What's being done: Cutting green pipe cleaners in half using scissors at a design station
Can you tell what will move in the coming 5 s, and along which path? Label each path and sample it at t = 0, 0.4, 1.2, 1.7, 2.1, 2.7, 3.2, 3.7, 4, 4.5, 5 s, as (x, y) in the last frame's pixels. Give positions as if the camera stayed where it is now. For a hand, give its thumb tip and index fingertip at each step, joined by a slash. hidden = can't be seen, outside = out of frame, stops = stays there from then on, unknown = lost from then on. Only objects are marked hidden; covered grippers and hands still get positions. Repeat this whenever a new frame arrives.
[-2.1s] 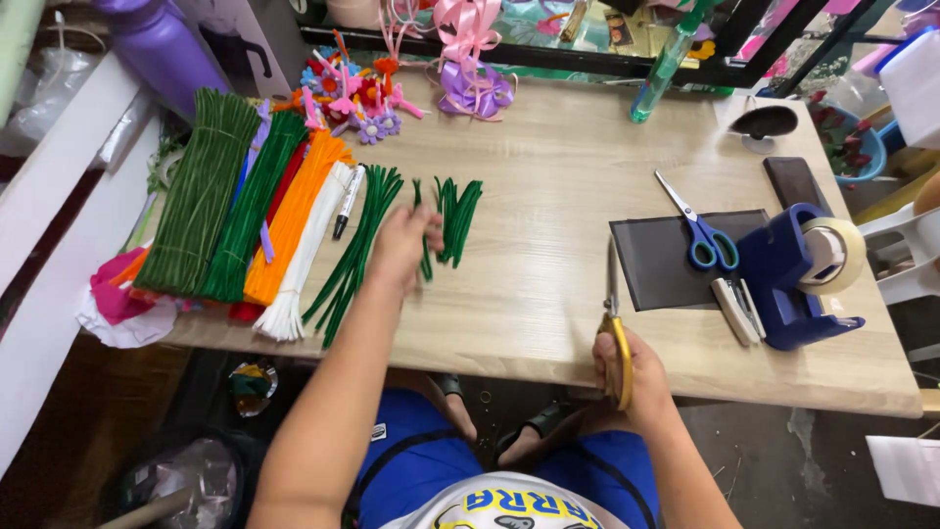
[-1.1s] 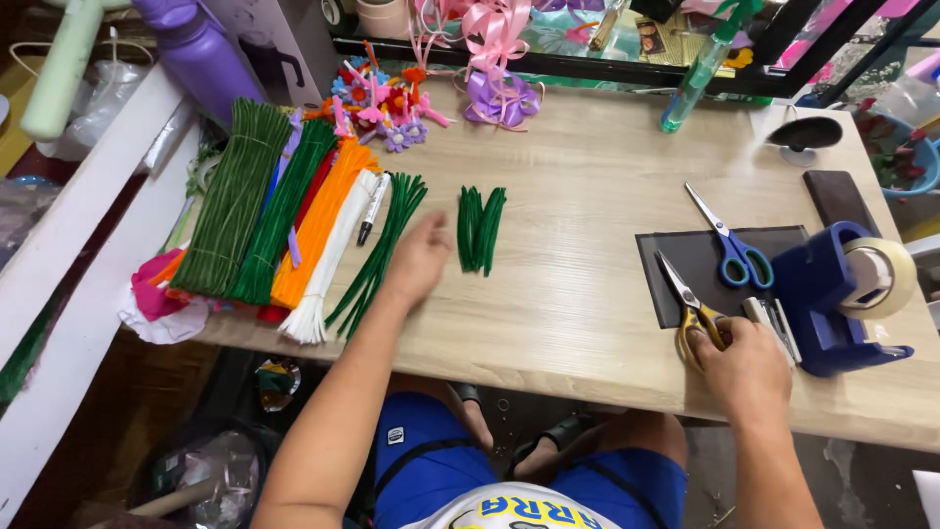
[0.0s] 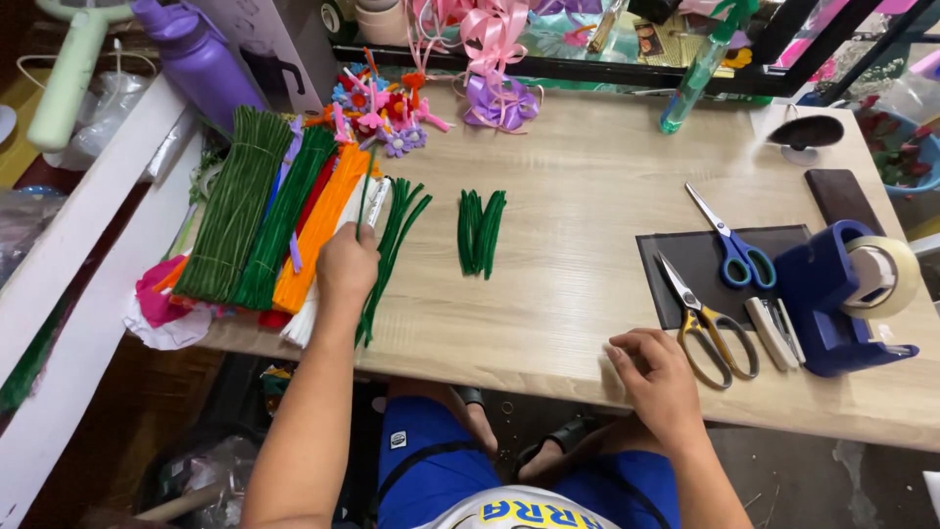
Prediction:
green pipe cleaner: (360, 220) (438, 253) (641, 337) (614, 338) (626, 329) (590, 337) (553, 419) (552, 433) (537, 350) (532, 315) (523, 314)
left hand: (366, 225)/(362, 243) (451, 322)/(481, 305) (456, 335)/(466, 333) (503, 355)/(516, 361) (497, 362)/(500, 348) (459, 334)/(460, 334) (506, 326)/(511, 311) (539, 346)/(542, 329) (526, 309)/(526, 300) (484, 277)/(484, 268) (475, 270)/(477, 264)
right hand: (613, 350)/(612, 347) (601, 345)/(596, 324) (711, 318)/(693, 307) (706, 319)/(706, 325) (715, 315)/(719, 316) (738, 333)/(737, 328) (588, 340)/(586, 323) (548, 342)/(564, 334) (552, 334)/(563, 321) (569, 340)/(572, 323) (553, 347)/(566, 318)

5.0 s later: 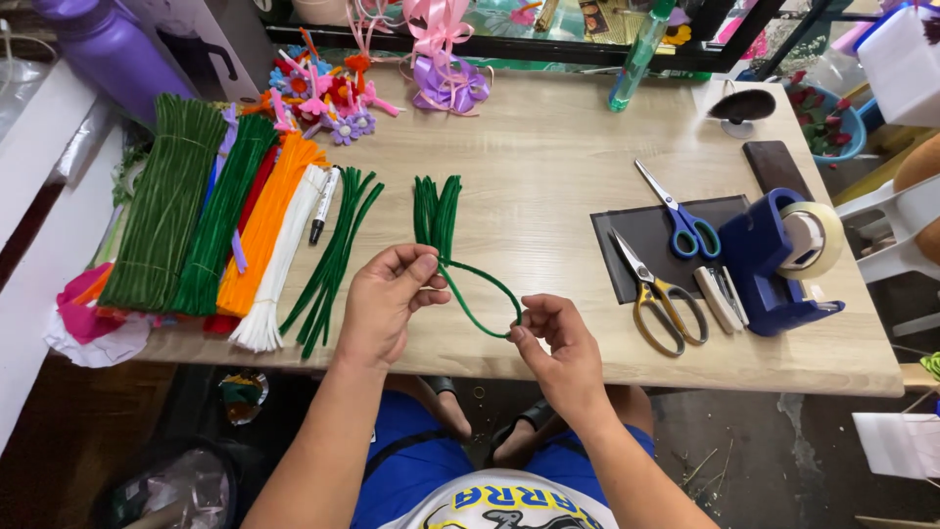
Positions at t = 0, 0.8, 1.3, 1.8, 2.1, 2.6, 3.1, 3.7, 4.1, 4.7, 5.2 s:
yellow-handled scissors: (652, 285) (652, 285) (652, 285) (652, 285) (652, 285) (652, 285) (652, 285) (645, 283) (631, 289) (487, 364) (490, 349)
green pipe cleaner: (483, 300) (473, 300) (482, 292) (468, 295) (465, 297) (461, 294) (499, 355) (452, 328) (445, 318) (462, 311) (473, 319)
left hand: (432, 258)/(434, 252) (409, 278)/(415, 275) (415, 275)/(420, 273) (400, 275)/(403, 274) (398, 274)/(399, 273) (394, 278)/(399, 276) (487, 358)/(487, 328) (457, 307)/(465, 309) (447, 298)/(453, 297) (464, 300)/(470, 297) (475, 312)/(476, 317)
right hand: (515, 330)/(526, 301) (537, 325)/(536, 318) (547, 306)/(542, 298) (518, 325)/(527, 292) (509, 333)/(518, 303) (518, 314)/(520, 304) (518, 355)/(515, 345) (665, 306)/(686, 298) (647, 310)/(646, 306) (524, 397)/(499, 399) (512, 379)/(491, 380)

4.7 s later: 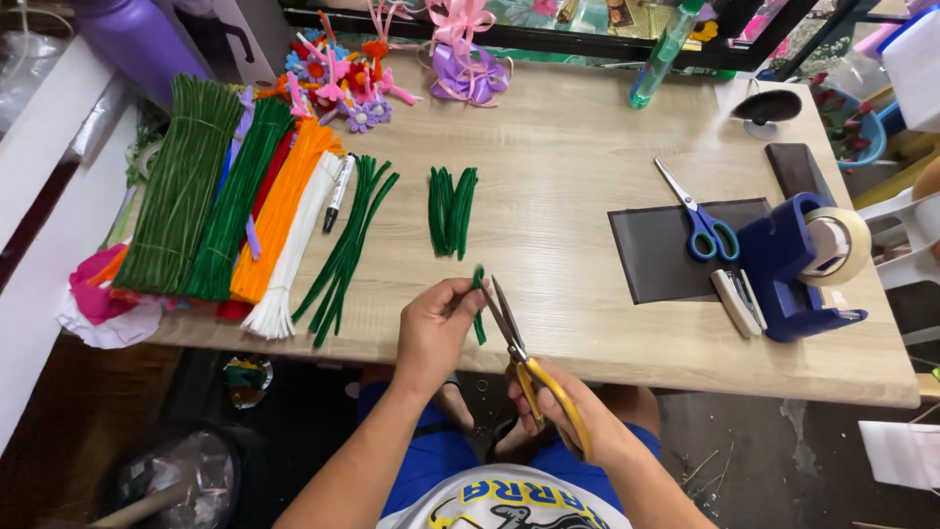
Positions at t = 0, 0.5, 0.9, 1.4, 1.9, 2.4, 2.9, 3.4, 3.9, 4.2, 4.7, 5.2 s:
yellow-handled scissors: (523, 361) (524, 345) (532, 348) (603, 344) (654, 305) (664, 293) (681, 289) stops
green pipe cleaner: (477, 304) (487, 312) (494, 303) (440, 223) (434, 201) hidden hidden hidden hidden hidden hidden hidden
green pipe cleaner: hidden hidden hidden hidden hidden hidden hidden (524, 343) (525, 302) (514, 297) (534, 370) (533, 363)
left hand: (480, 293)/(486, 290) (490, 306)/(491, 310) (494, 309)/(497, 307) (444, 193)/(440, 205) (449, 223)/(421, 190) (354, 241)/(344, 243) (417, 275)/(417, 262) (491, 363)/(499, 374) (409, 304)/(407, 305) (378, 286)/(399, 280) (512, 319)/(527, 303) (517, 323)/(520, 304)
right hand: (540, 393)/(512, 395) (527, 375)/(504, 375) (530, 370)/(513, 385) (574, 358)/(579, 381) (652, 343)/(663, 332) (668, 322)/(684, 310) (615, 299)/(616, 278) (625, 289)/(595, 293) (667, 294)/(650, 283) (660, 302)/(635, 291) (534, 326)/(548, 310) (529, 317)/(529, 307)

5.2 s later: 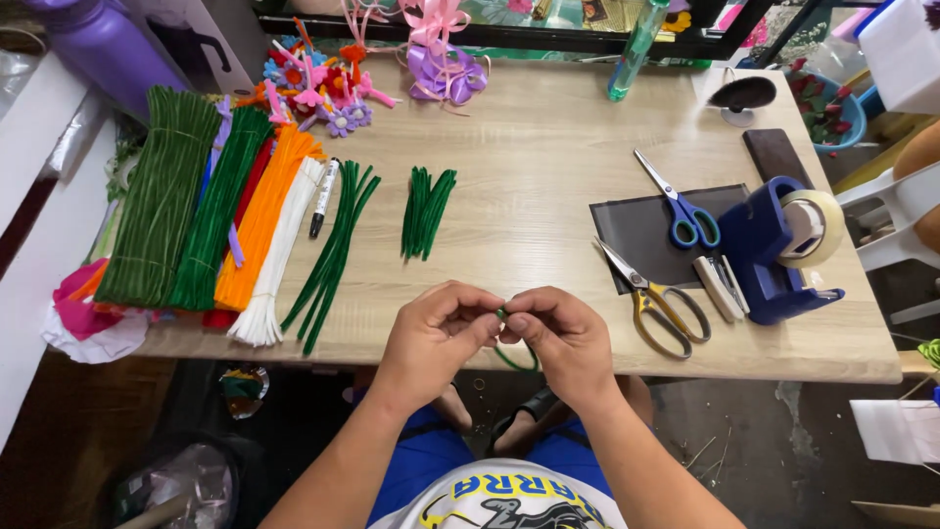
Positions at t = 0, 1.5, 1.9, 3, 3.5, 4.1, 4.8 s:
yellow-handled scissors: (648, 291) (648, 291) (648, 291) (648, 291) (634, 286) (495, 353) (490, 335)
green pipe cleaner: (514, 360) (470, 301) (474, 295) (504, 342) (458, 307) (452, 293) (464, 294)
left hand: (496, 321)/(499, 302) (408, 273)/(409, 271) (407, 272)/(408, 271) (495, 342)/(504, 357) (460, 289)/(468, 285) (453, 286)/(459, 280) (465, 298)/(463, 292)
right hand: (509, 314)/(509, 304) (530, 327)/(527, 321) (531, 323)/(538, 305) (567, 334)/(563, 302) (645, 309)/(648, 314) (521, 393)/(493, 387) (516, 373)/(488, 378)

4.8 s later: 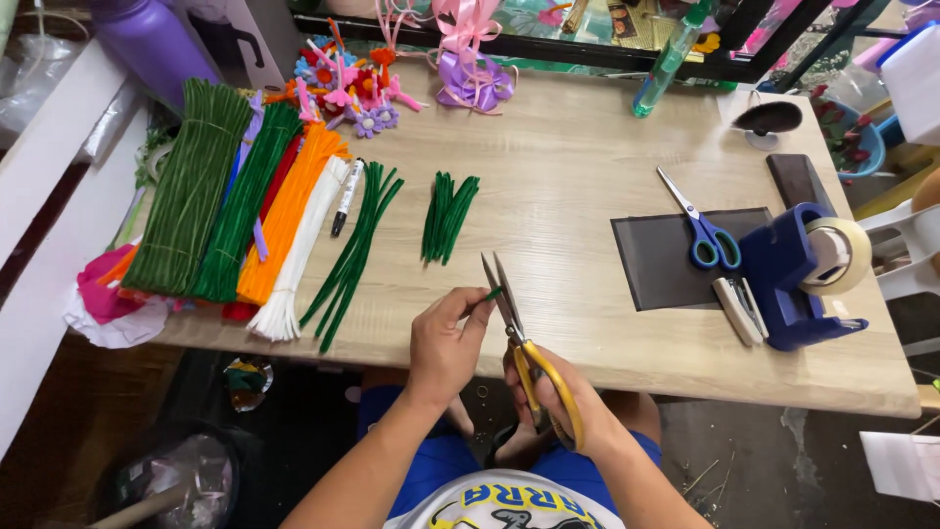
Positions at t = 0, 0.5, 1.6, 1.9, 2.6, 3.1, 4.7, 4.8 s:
yellow-handled scissors: (520, 342) (624, 321) (668, 299) stops
green pipe cleaner: (488, 300) (408, 224) (423, 218) stops
green pipe cleaner: hidden hidden hidden hidden hidden (341, 200) (607, 354) (627, 358)
left hand: (489, 303)/(488, 297) (421, 199)/(418, 200) (360, 243)/(354, 248) (359, 241)/(348, 246) (343, 239)/(337, 234) (331, 214)/(327, 213) outside (698, 492)/(684, 505)
right hand: (543, 382)/(509, 385) (612, 331)/(605, 358) (671, 326)/(690, 317) (674, 322)/(689, 319) (673, 378)/(667, 359) outside/(454, 520) (695, 325)/(686, 329) (698, 333)/(685, 334)

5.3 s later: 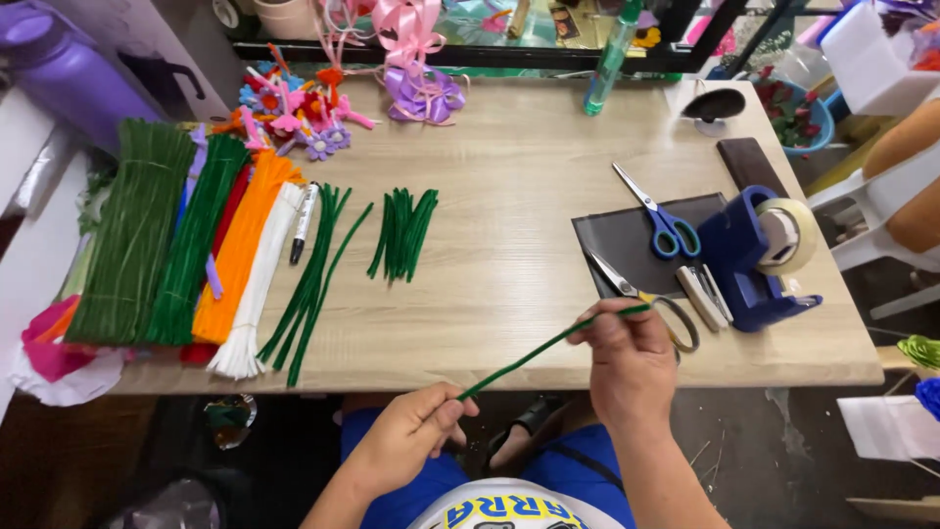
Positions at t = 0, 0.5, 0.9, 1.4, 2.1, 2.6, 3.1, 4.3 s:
green pipe cleaner: (540, 348) (531, 336) (512, 331) (493, 400) (475, 328) (446, 317) (450, 309) (416, 329)
left hand: (457, 404)/(472, 414) (409, 357)/(404, 359) (364, 328)/(375, 330) (458, 325)/(457, 311) (434, 294)/(430, 285) (387, 285)/(387, 285) (382, 289)/(383, 292) (414, 309)/(437, 300)
right hand: (610, 315)/(606, 310) (662, 308)/(647, 304) (648, 302)/(640, 298) (487, 336)/(489, 317) (493, 338)/(498, 307) (503, 344)/(504, 331) (507, 336)/(512, 319) (642, 323)/(655, 309)

